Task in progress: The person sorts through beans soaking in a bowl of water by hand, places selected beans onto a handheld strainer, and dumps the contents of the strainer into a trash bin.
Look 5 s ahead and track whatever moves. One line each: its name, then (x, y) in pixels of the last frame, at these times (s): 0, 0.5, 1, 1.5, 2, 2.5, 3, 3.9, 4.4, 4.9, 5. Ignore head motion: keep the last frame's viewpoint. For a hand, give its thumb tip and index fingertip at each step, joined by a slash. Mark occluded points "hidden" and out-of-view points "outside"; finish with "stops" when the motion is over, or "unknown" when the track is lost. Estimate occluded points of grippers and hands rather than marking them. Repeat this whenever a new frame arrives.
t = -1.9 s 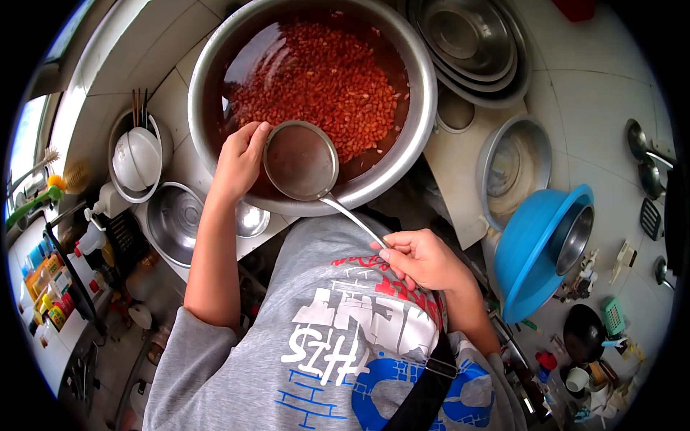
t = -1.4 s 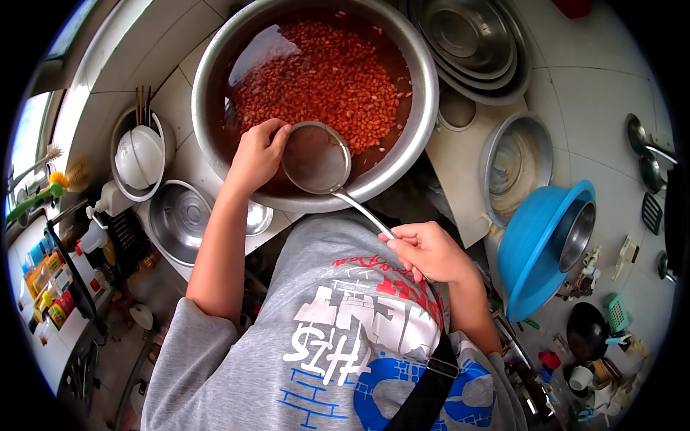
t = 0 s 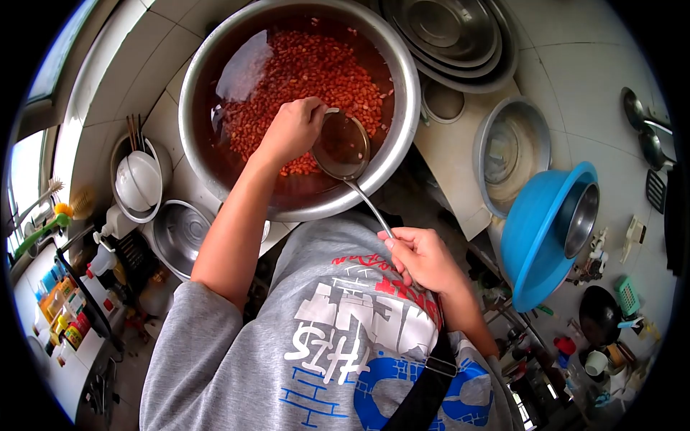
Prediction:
metal mesh strainer with long handle: (343, 153) (352, 142) (361, 125) (367, 105) (364, 89) (355, 66) (333, 44) (291, 36) (306, 62) (373, 123) (400, 148)
left hand: (325, 107)/(319, 114) (334, 95)/(327, 99) (343, 79)/(335, 83) (340, 65)/(337, 69) (328, 65)/(328, 69) (317, 56)/(318, 60) (299, 46)/(302, 48) (260, 40)/(263, 39) (234, 67)/(236, 62) (318, 136)/(324, 125) (342, 154)/(350, 145)
right hand: (388, 243)/(379, 244) (397, 227)/(388, 228) (406, 210)/(397, 214) (418, 185)/(418, 202) (431, 155)/(439, 175) (433, 114)/(442, 129) (415, 72)/(426, 86) (381, 55)/(388, 63) (395, 123)/(395, 121) (427, 233)/(424, 226) (436, 262)/(434, 255)

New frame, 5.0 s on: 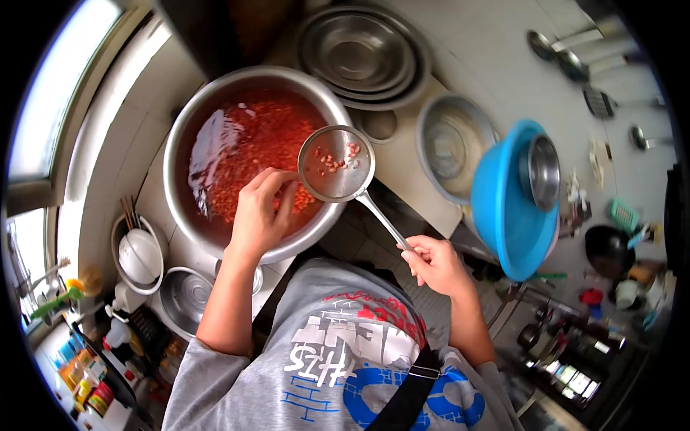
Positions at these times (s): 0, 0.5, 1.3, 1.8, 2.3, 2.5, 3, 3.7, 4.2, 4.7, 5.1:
metal mesh strainer with long handle: (343, 172) (482, 312) (556, 307) (561, 298) (573, 314) (572, 319) (570, 318) (498, 279) (387, 153) (296, 122) (305, 139)
left hand: (294, 187)/(297, 179) (465, 294)/(465, 291) (539, 311)/(538, 309) (552, 297)/(551, 295) (557, 297)/(560, 292) (559, 299)/(560, 295) (535, 310)/(546, 304) (417, 320)/(420, 306) (263, 328)/(256, 317) (275, 287)/(269, 276) (287, 261)/(281, 249)
right hand: (405, 255)/(402, 251) (478, 370)/(473, 367) (539, 322)/(538, 321) (545, 317)/(546, 315) (555, 329)/(556, 328) (553, 336)/(553, 334) (547, 345)/(546, 338) (491, 341)/(484, 330) (417, 262)/(411, 247) (372, 163)/(373, 156) (387, 157)/(391, 156)

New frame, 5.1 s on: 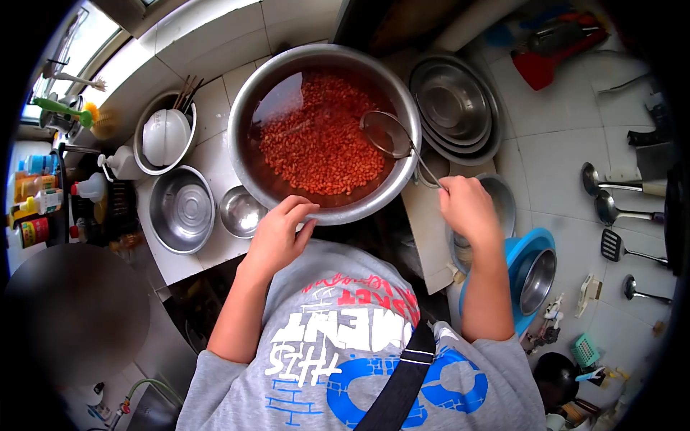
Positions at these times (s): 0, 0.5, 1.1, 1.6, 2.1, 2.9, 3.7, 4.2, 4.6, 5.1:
metal mesh strainer with long handle: (391, 138) (377, 104) (375, 105) (380, 124) (379, 127) (401, 118) (368, 143) (363, 145) (347, 162) (338, 130)
left hand: (313, 222)/(315, 209) (303, 188)/(304, 180) unknown
right hand: (444, 190)/(445, 192) (450, 159)/(447, 152) (453, 124)/(448, 119) (463, 136)/(454, 129) (462, 142)/(456, 134) (475, 164)/(472, 155) (435, 205)/(427, 205) (429, 209)/(420, 209) (415, 220)/(406, 220) (392, 198)/(382, 196)

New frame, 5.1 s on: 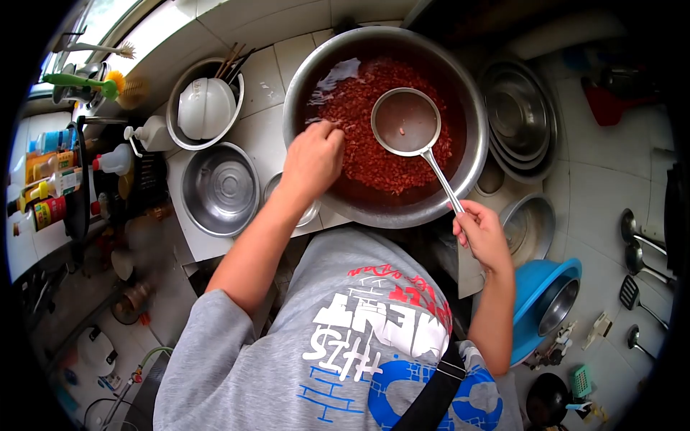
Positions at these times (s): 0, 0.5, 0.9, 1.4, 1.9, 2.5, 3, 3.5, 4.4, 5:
metal mesh strainer with long handle: (411, 129) (352, 99) (338, 110) (425, 116) (435, 159) (386, 182) (397, 174) (445, 294) outside (487, 421)
left hand: (340, 144)/(340, 138) (353, 206)/(352, 196) (350, 218)/(348, 210) (341, 202)/(338, 196) (312, 180)/(312, 175) (312, 184)/(312, 178) (323, 178)/(319, 176) (420, 270)/(415, 264) (440, 404)/(440, 402) (474, 401)/(474, 400)
right hand: (458, 213)/(447, 208) (392, 170)/(388, 173) (389, 187)/(378, 183) (473, 208)/(463, 202) (490, 227)/(484, 224) (449, 243)/(446, 250) (451, 263)/(442, 257) (439, 366)/(432, 358) outside (467, 414)/(466, 414)

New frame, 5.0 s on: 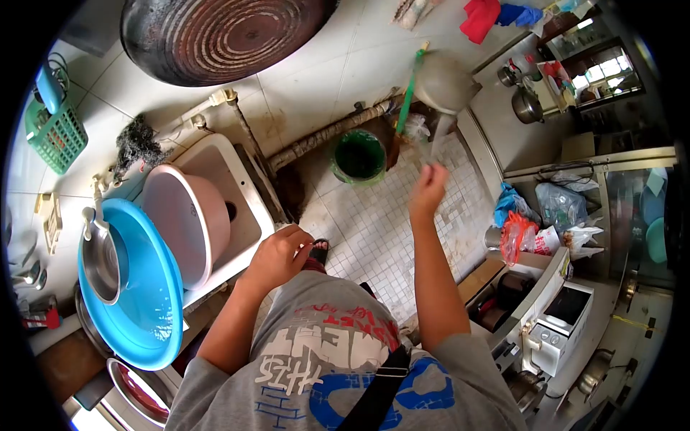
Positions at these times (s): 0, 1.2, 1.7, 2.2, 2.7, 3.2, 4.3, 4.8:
metal mesh strainer with long handle: (445, 89) (472, 187) (455, 218) (494, 266) (498, 261) (458, 217) (251, 414) outside
left hand: (308, 248)/(309, 245) (353, 269)/(353, 265) (356, 268)/(356, 262) (391, 314)/(389, 312) (392, 295)/(390, 291) (349, 316)/(346, 311) (331, 420)/(329, 419) outside
right hand: (421, 166)/(426, 163) (478, 259)/(479, 259) (470, 277)/(460, 280) (492, 314)/(484, 313) (499, 309)/(492, 309) (480, 271)/(472, 273) (289, 397)/(291, 393) outside

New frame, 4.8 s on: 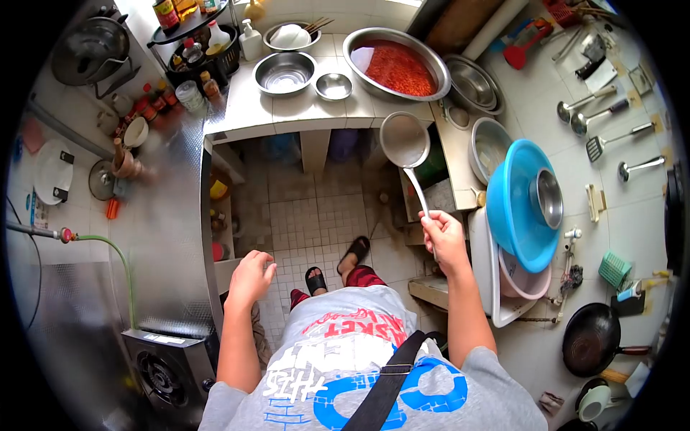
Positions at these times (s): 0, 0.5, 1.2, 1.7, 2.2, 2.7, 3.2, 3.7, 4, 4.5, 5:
metal mesh strainer with long handle: (405, 148) (406, 71) (424, 40) (429, 48) (452, 51) (442, 55) (435, 54) (430, 51) (428, 49) (424, 54) (428, 58)
left hand: (274, 268)/(270, 263) (298, 188)/(292, 187) (327, 75)/(325, 75) (367, 57)/(368, 55) (386, 58)/(377, 49) (410, 79)/(399, 77) (380, 45)/(377, 47) (368, 40)/(366, 40) (370, 48)/(368, 48) (400, 74)/(398, 71) (405, 67)/(407, 69)
right hand: (424, 217)/(422, 215) (419, 100)/(419, 96) (446, 72)/(435, 71) (448, 73)/(438, 74) (458, 78)/(454, 79) (456, 82)/(450, 83) (450, 81)/(444, 83) (437, 72)/(429, 78) (434, 70)/(427, 76) (430, 74)/(424, 81) (435, 79)/(427, 85)

